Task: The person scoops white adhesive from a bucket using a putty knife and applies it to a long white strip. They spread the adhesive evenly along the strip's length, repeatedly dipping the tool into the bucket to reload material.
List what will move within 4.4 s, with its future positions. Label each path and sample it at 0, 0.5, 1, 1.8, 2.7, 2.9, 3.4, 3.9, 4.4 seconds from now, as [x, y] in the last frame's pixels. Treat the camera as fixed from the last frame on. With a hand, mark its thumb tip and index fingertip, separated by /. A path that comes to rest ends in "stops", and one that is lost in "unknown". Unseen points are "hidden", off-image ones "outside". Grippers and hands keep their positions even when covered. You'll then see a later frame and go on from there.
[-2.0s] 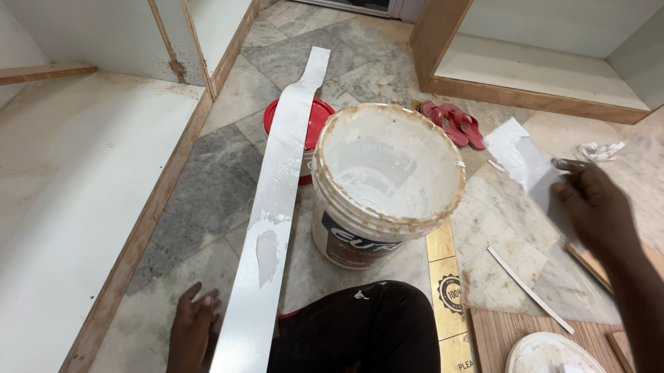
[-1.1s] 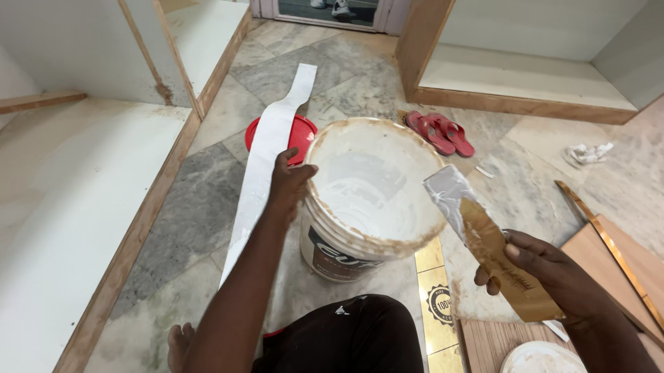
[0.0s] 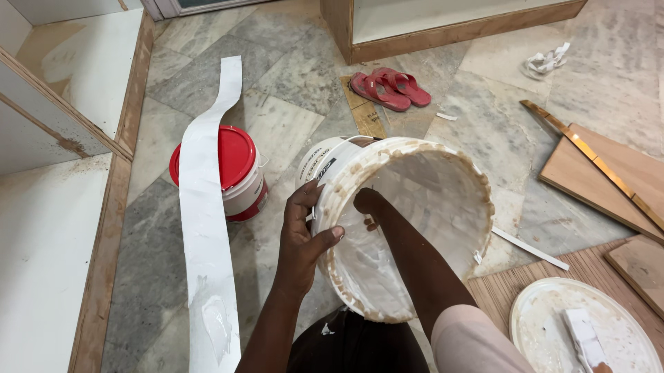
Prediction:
large white adhesive bucket: [396, 223] [392, 217] [398, 220] [398, 216] [405, 218] [405, 223] [382, 196] [323, 179] [296, 184]
gold and white flat glue spreader: [370, 221] [366, 214] [361, 228] [356, 227] [357, 214] [363, 207] [393, 179] [391, 149] [348, 172]
left hand: [342, 232]/[315, 183] [334, 233]/[305, 183] [340, 234]/[310, 185] [333, 234]/[301, 187] [336, 239]/[303, 191] [333, 242]/[299, 194] [316, 184]/[270, 153] [264, 161]/[226, 168] [215, 199]/[227, 200]
right hand: [355, 202]/[355, 202] [354, 209]/[351, 206] [359, 224]/[359, 221] [353, 224]/[351, 220] [346, 208]/[347, 204] [348, 193]/[350, 191] [386, 170]/[385, 172] [404, 145]/[388, 154] [348, 167]/[316, 178]

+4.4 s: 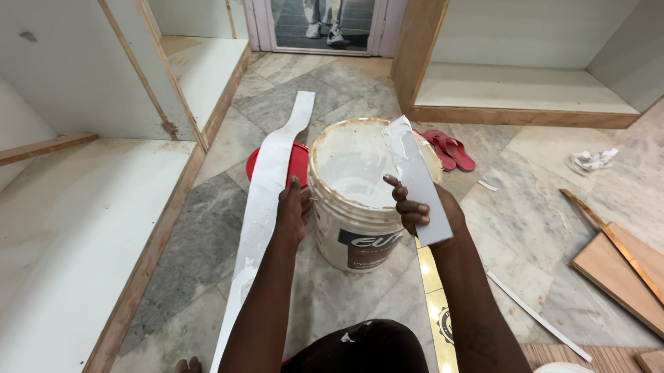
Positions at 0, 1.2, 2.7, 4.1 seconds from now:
long white laminate strip: [258, 218] [275, 262] [284, 243] [280, 238]
gold and white flat glue spreader: [417, 181] [261, 324] [279, 241] [288, 276]
left hand: [296, 177]/[298, 185] [190, 332]/[243, 321] [197, 323]/[250, 313] [193, 317]/[251, 309]
right hand: [418, 177]/[390, 178] [277, 354]/[266, 325] [293, 253]/[294, 243] [307, 292]/[297, 274]

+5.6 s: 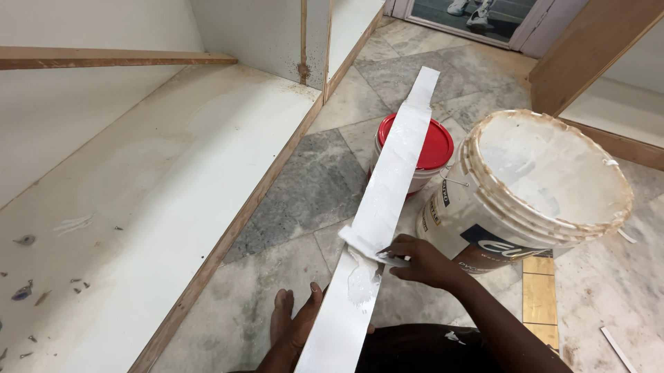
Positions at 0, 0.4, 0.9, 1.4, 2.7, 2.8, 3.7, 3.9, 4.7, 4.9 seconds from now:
long white laminate strip: [376, 225] [373, 228] [371, 240] [372, 243] [370, 254] [367, 253] [368, 251] [368, 252] [366, 248] [368, 254]
gold and white flat glue spreader: [371, 249] [390, 258] [400, 266] [366, 263] [375, 302] [373, 304] [391, 257] [376, 259] [394, 296] [368, 295]
left hand: [310, 282]/[354, 292] [302, 279]/[351, 290] [279, 291]/[345, 292] [308, 288]/[358, 292] [298, 308]/[342, 310] [292, 305]/[346, 311] [298, 304]/[354, 312] [299, 304]/[353, 313] [291, 296]/[356, 306] [291, 296]/[358, 313]
right hand: [393, 274]/[384, 255] [397, 288]/[399, 266] [411, 292]/[411, 274] [390, 288]/[378, 269] [394, 331]/[393, 311] [392, 325]/[391, 308] [406, 279]/[405, 262] [395, 287]/[390, 270] [412, 327]/[407, 303] [385, 328]/[377, 303]

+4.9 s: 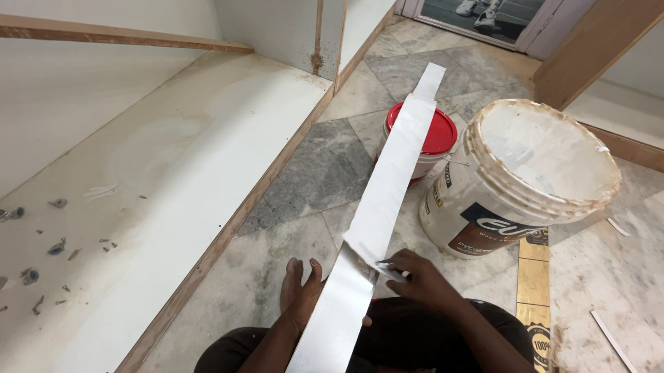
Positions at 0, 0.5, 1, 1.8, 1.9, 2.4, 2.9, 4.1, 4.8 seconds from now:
gold and white flat glue spreader: [373, 259] [363, 256] [374, 231] [386, 211] [375, 218] [390, 229] [379, 266] [366, 267] [353, 265]
left hand: [304, 254]/[364, 275] [306, 258]/[361, 274] [305, 260]/[364, 278] [294, 286]/[293, 271] [295, 285]/[293, 272] [296, 285]/[302, 265] [293, 281]/[313, 261] [290, 285]/[335, 279] [296, 290]/[338, 277]
right hand: [388, 287]/[382, 266] [389, 282]/[371, 261] [399, 250]/[383, 235] [402, 230]/[393, 214] [397, 236]/[384, 222] [404, 247]/[403, 236] [392, 291]/[388, 274] [390, 292]/[376, 271] [386, 283]/[365, 267]

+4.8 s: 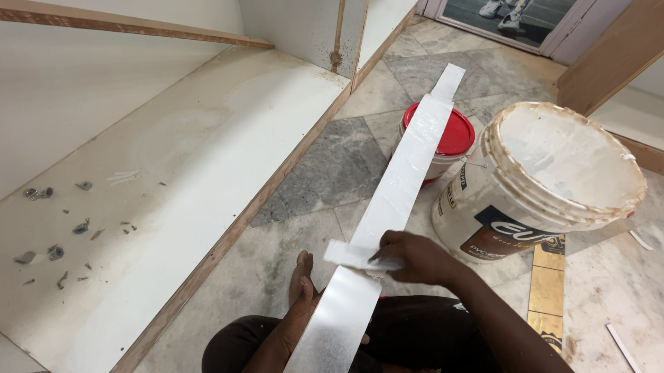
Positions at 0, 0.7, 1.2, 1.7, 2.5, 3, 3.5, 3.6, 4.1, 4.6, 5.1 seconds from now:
large white adhesive bucket: [537, 182] [537, 182] [537, 182] [537, 182] [560, 190] outside outside stops
long white laminate strip: [384, 222] [380, 222] [381, 222] [381, 216] [390, 172] stops
gold and white flat glue spreader: [362, 257] [388, 293] [399, 267] [456, 293] [616, 343] [620, 259] [534, 234] [531, 235] [517, 255] hidden hidden
left hand: [306, 277]/[347, 268] [303, 276]/[337, 266] [302, 271]/[339, 263] [302, 259]/[304, 255] [513, 158]/[479, 157] [569, 249]/[533, 202] [564, 277]/[537, 223] [564, 278]/[539, 222] [564, 274]/[539, 221] [561, 271]/[531, 220] [561, 274]/[536, 222]
right hand: [394, 276]/[374, 260] [403, 332]/[397, 299] [412, 298]/[409, 273] [462, 308]/[445, 288] outside/[615, 348] [630, 288]/[634, 272] [529, 241]/[530, 243] [527, 240]/[531, 239] [521, 262]/[516, 263] [512, 218]/[524, 207] [476, 232]/[480, 221]

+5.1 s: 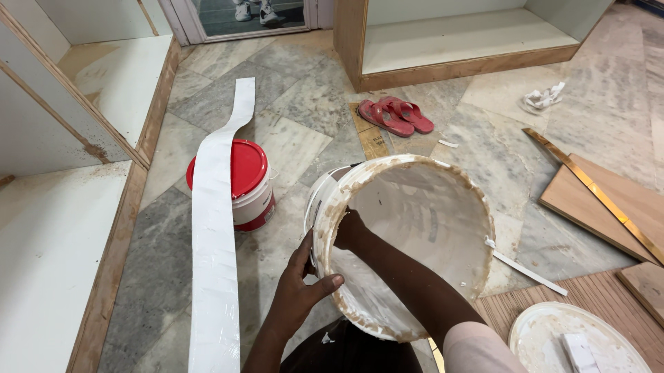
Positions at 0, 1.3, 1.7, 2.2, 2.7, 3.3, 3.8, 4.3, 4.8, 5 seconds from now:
large white adhesive bucket: [400, 243] [401, 237] [402, 236] [401, 237] [401, 241] [382, 209] [319, 189] [320, 176] stops
long white laminate strip: [213, 228] [213, 228] [213, 228] [213, 228] [213, 228] [213, 228] [213, 228] [213, 228] [231, 303] [234, 306]
gold and white flat glue spreader: hidden [388, 242] [381, 241] [367, 238] [372, 226] [427, 222] [406, 206] [284, 324] outside outside
left hand: [341, 281]/[315, 231] [343, 276]/[315, 227] [343, 274]/[317, 224] [340, 274]/[314, 228] [340, 276]/[312, 229] [315, 224]/[293, 200] [264, 194]/[265, 196] outside outside outside
right hand: [322, 230]/[321, 216] [375, 243]/[374, 241] [371, 242]/[366, 239] [355, 236]/[350, 235] [359, 223]/[353, 223] [444, 211]/[423, 203] [427, 201]/[405, 193] [293, 323]/[278, 312] outside outside

